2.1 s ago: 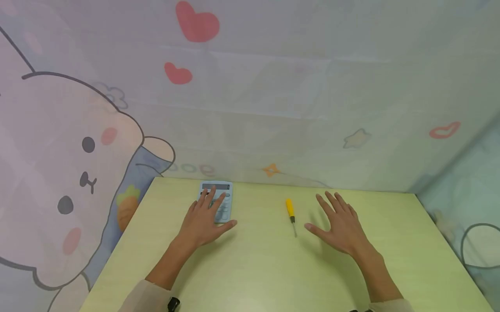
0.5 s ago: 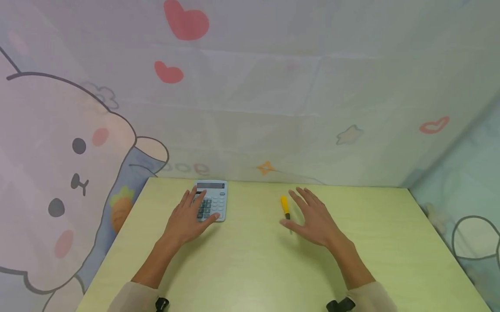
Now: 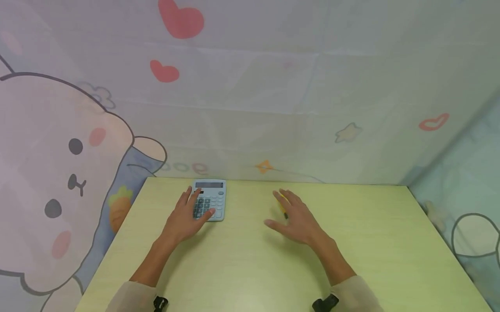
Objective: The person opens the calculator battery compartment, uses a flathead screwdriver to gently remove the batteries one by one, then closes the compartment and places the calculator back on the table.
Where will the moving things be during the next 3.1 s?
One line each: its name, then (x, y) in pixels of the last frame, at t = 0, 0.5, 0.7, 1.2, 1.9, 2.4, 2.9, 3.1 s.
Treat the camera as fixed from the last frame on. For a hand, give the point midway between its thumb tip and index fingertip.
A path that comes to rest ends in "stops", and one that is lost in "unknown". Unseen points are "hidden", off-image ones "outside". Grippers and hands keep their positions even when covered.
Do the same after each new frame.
left hand: (208, 197) (202, 194) (201, 194) stops
right hand: (268, 203) (256, 203) (253, 201) (245, 202) (231, 200) (229, 197) (225, 197) (224, 198)

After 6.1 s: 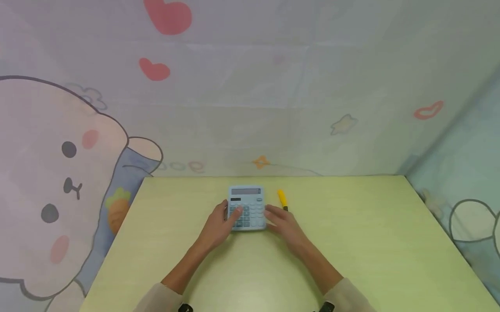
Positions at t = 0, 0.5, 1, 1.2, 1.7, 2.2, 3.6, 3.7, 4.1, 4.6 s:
light blue calculator: (247, 207) (250, 210) (254, 212) (254, 211) (256, 211) stops
left hand: (233, 200) (238, 202) (243, 203) (243, 204) (243, 203) (244, 206) (242, 210) (242, 212) (241, 216) (241, 217)
right hand: (263, 205) (266, 208) (270, 210) (270, 209) (272, 209) (274, 209) (273, 211) (273, 212) (269, 215) (268, 216)

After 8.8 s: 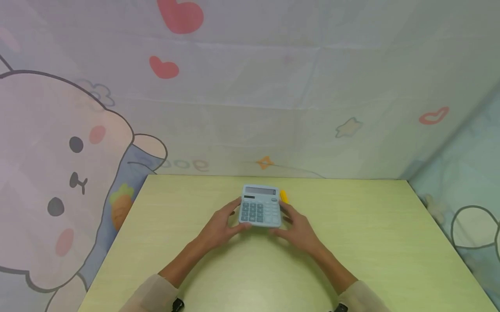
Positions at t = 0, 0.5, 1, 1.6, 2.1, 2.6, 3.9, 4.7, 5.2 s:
light blue calculator: (260, 205) (260, 204) (261, 203) (261, 202) (260, 202) (260, 202) (258, 196) (257, 195) (258, 192)
left hand: (246, 207) (245, 204) (246, 204) (244, 203) (241, 203) (240, 202) (241, 193) stops
right hand: (271, 212) (273, 208) (272, 208) (273, 207) (273, 207) (272, 207) (273, 202) stops

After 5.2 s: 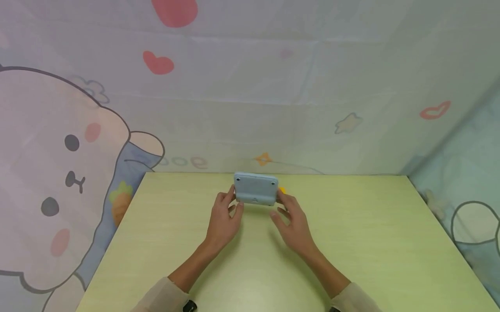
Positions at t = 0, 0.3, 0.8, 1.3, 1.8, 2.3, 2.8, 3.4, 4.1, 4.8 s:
light blue calculator: (256, 189) (257, 189) (258, 191) (258, 194) (257, 198) (257, 203) (255, 208) (255, 211) stops
left hand: (237, 191) (238, 192) (239, 193) (240, 195) (240, 197) (240, 200) (239, 204) stops
right hand: (270, 198) (271, 197) (272, 196) (272, 197) (272, 199) (271, 202) (269, 206) (268, 208) stops

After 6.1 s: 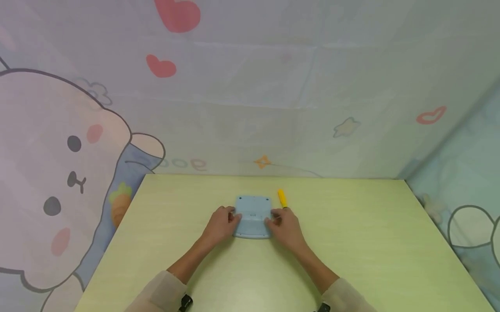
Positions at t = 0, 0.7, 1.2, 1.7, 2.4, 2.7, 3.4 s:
left hand: (237, 209) (248, 211) (249, 210) (252, 211) stops
right hand: (266, 213) (256, 214) stops

